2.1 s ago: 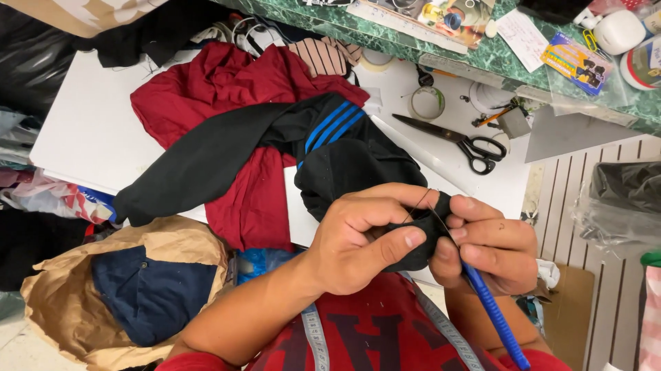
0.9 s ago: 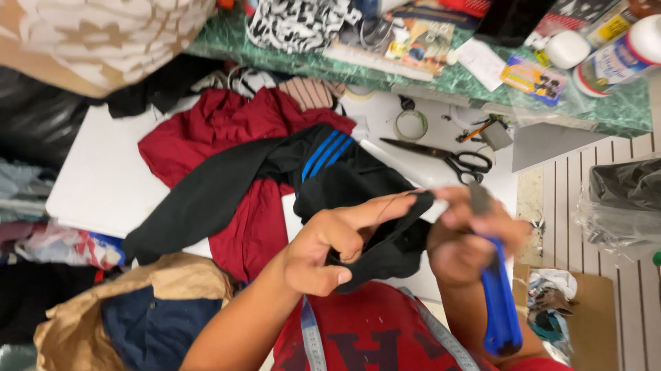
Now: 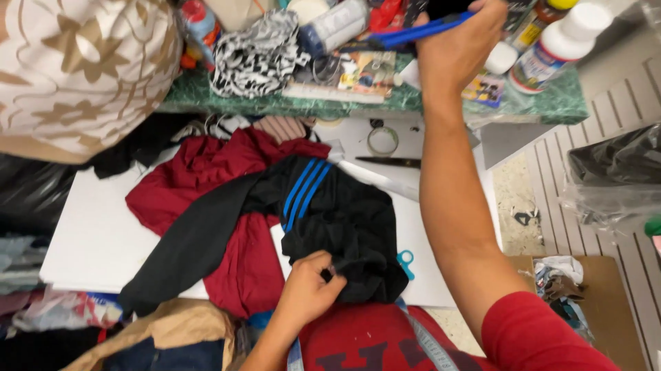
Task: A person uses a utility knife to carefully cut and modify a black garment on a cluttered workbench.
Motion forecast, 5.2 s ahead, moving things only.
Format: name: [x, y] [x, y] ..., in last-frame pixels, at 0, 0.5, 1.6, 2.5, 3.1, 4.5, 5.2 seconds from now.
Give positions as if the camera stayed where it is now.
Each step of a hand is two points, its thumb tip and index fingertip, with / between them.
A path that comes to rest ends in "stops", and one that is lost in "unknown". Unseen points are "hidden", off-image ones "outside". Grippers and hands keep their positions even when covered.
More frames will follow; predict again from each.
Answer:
black garment with blue stripes: [310, 214] [300, 217] [291, 204] [284, 208] [284, 211] [290, 206] [282, 207]
blue utility knife: [418, 32] [476, 197] [418, 246] [408, 301] [407, 302] [391, 247] [414, 316]
left hand: [339, 274]/[328, 279] [350, 319]/[343, 318] [330, 263]/[332, 273] [331, 267]/[344, 278] [323, 291]/[323, 302] [322, 260]/[317, 276] [327, 260]/[333, 280]
right hand: [425, 17]/[479, 2] [348, 213]/[366, 183] [349, 236]/[362, 211] [372, 259]/[388, 259] [378, 269]/[388, 269] [332, 216]/[355, 216] [365, 283]/[382, 277]

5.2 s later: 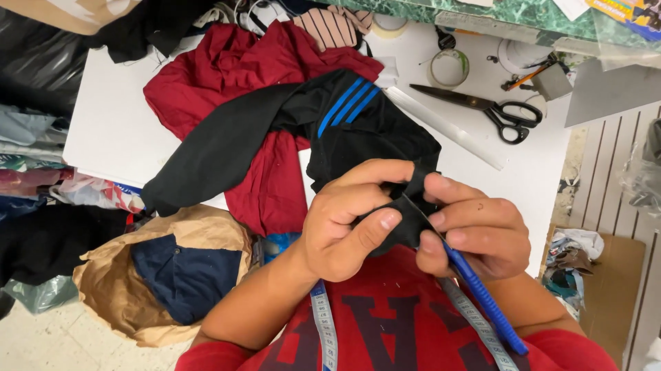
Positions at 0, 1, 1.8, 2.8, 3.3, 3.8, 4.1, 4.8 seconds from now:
blue utility knife: [477, 291] [483, 291] [459, 220] [452, 222] [499, 282] [472, 282] [462, 280] [479, 289]
left hand: [390, 211]/[388, 232] [387, 253]/[377, 265] [369, 194]/[365, 204] [383, 207]/[376, 225] [377, 193]/[383, 203] [384, 210]/[393, 223] [388, 213]/[404, 222] [379, 250]/[377, 262]
right hand: [420, 239]/[448, 240] [436, 239]/[451, 235] [393, 157]/[422, 165] [386, 150]/[423, 159] [433, 233]/[411, 225] [423, 230]/[448, 227] [419, 228]/[436, 226] [433, 242]/[451, 240]

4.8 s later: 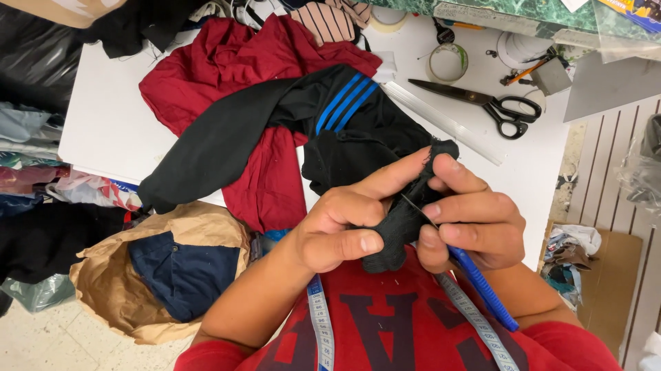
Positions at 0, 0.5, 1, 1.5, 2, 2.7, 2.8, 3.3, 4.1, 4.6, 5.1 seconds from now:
black garment with blue stripes: [336, 132] [338, 131] [338, 131] [332, 114] [328, 136] [307, 140] [305, 141] [306, 140] [308, 139] [312, 142] [319, 140]
blue utility knife: [476, 280] [487, 284] [466, 283] [455, 203] [435, 222] [444, 248] [460, 251] [476, 304] [522, 297] [494, 306] [487, 306]
left hand: [376, 242]/[374, 255] [359, 261]/[371, 281] [359, 254]/[367, 267] [351, 200]/[331, 207] [364, 183]/[362, 193] [377, 248]/[370, 248] [363, 230]/[371, 228] [365, 223]/[382, 226] [365, 256]/[369, 256] [356, 288]/[358, 285] [351, 297]/[371, 311]
right hand: [431, 234]/[448, 232] [453, 247]/[465, 242] [425, 239]/[432, 232] [381, 161]/[407, 152] [373, 162]/[398, 167] [367, 159]/[402, 168] [385, 168]/[406, 164] [424, 245]/[459, 248] [463, 252]/[488, 252] [435, 249]/[451, 255] [436, 253]/[445, 259]

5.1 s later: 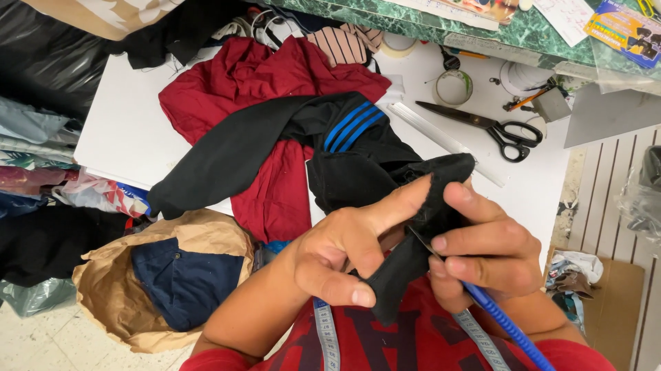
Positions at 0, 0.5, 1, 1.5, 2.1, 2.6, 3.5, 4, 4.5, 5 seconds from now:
black garment with blue stripes: [339, 149] [357, 154] [262, 171] [194, 254] [234, 256] [332, 137] [331, 146] [329, 156] [313, 154] [327, 164]
blue utility knife: [496, 314] [457, 206] [409, 206] [367, 157] [374, 209] [463, 172] [477, 188] [444, 274] [458, 281] [469, 303]
left hand: [366, 298]/[384, 314] [343, 193]/[330, 209] [129, 236]/[144, 220] [103, 228]/[104, 221] [95, 210]/[87, 212] [192, 224]/[181, 235] [332, 193]/[336, 191] [328, 220]/[320, 220] [326, 253]/[307, 258] [373, 257]/[362, 266]
right hand: [446, 263]/[455, 267] [389, 162]/[413, 152] [360, 204]/[364, 178] [303, 224]/[291, 168] [306, 253]/[296, 215] [458, 107]/[466, 118] [445, 143]/[471, 142] [369, 248]/[383, 233] [350, 242]/[385, 235] [388, 245]/[416, 245]

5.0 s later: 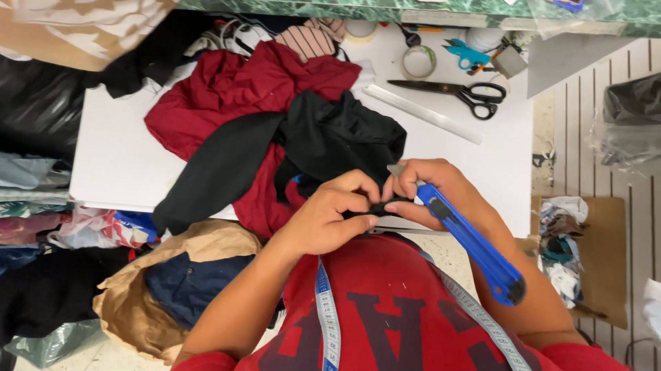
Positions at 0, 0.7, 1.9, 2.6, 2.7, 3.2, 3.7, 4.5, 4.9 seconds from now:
black garment with blue stripes: [320, 144] [369, 145] [329, 145] [334, 134] [331, 134] [331, 130] [311, 137] [307, 132] [308, 139]
blue utility knife: [465, 237] [561, 234] [506, 259] [494, 245] [488, 245] [500, 226] [422, 190] [485, 216] [474, 241]
left hand: [376, 218]/[369, 228] [448, 199]/[456, 210] [388, 231]/[388, 240] [361, 236]/[373, 247] [361, 236]/[371, 244] [341, 217]/[357, 229] [353, 191]/[347, 190] [371, 173]/[378, 176] [381, 182]/[388, 192]
right hand: [387, 205]/[411, 198] [499, 204]/[466, 182] [451, 221]/[467, 215] [446, 212]/[459, 206] [447, 211]/[459, 205] [466, 191]/[468, 183] [358, 152]/[379, 148] [414, 174]/[402, 155] [421, 202]/[439, 189]

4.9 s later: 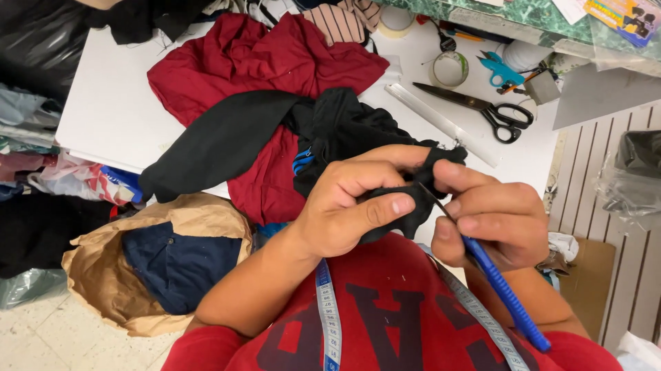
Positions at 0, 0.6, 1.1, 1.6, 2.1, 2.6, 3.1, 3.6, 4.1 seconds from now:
black garment with blue stripes: [330, 132] [337, 132] [340, 130] [339, 131] [337, 132] [333, 126] [323, 132] [324, 126] [346, 109]
blue utility knife: [496, 283] [510, 286] [516, 297] [503, 292] [507, 284] [532, 272] [427, 192] [451, 201] [461, 167]
left hand: [406, 198]/[409, 210] [401, 223]/[403, 231] [391, 231]/[391, 237] [381, 237]/[374, 241] [357, 250]/[355, 252] [330, 235]/[329, 234] [336, 196]/[338, 175] [360, 169]/[371, 162] [401, 162]/[394, 178]
right hand: [441, 226]/[467, 218] [452, 234]/[469, 233] [456, 240]/[471, 239] [448, 237]/[463, 238] [452, 242]/[466, 240] [474, 235]/[474, 224] [364, 140]/[393, 140] [389, 137]/[419, 142] [420, 95]/[448, 110]

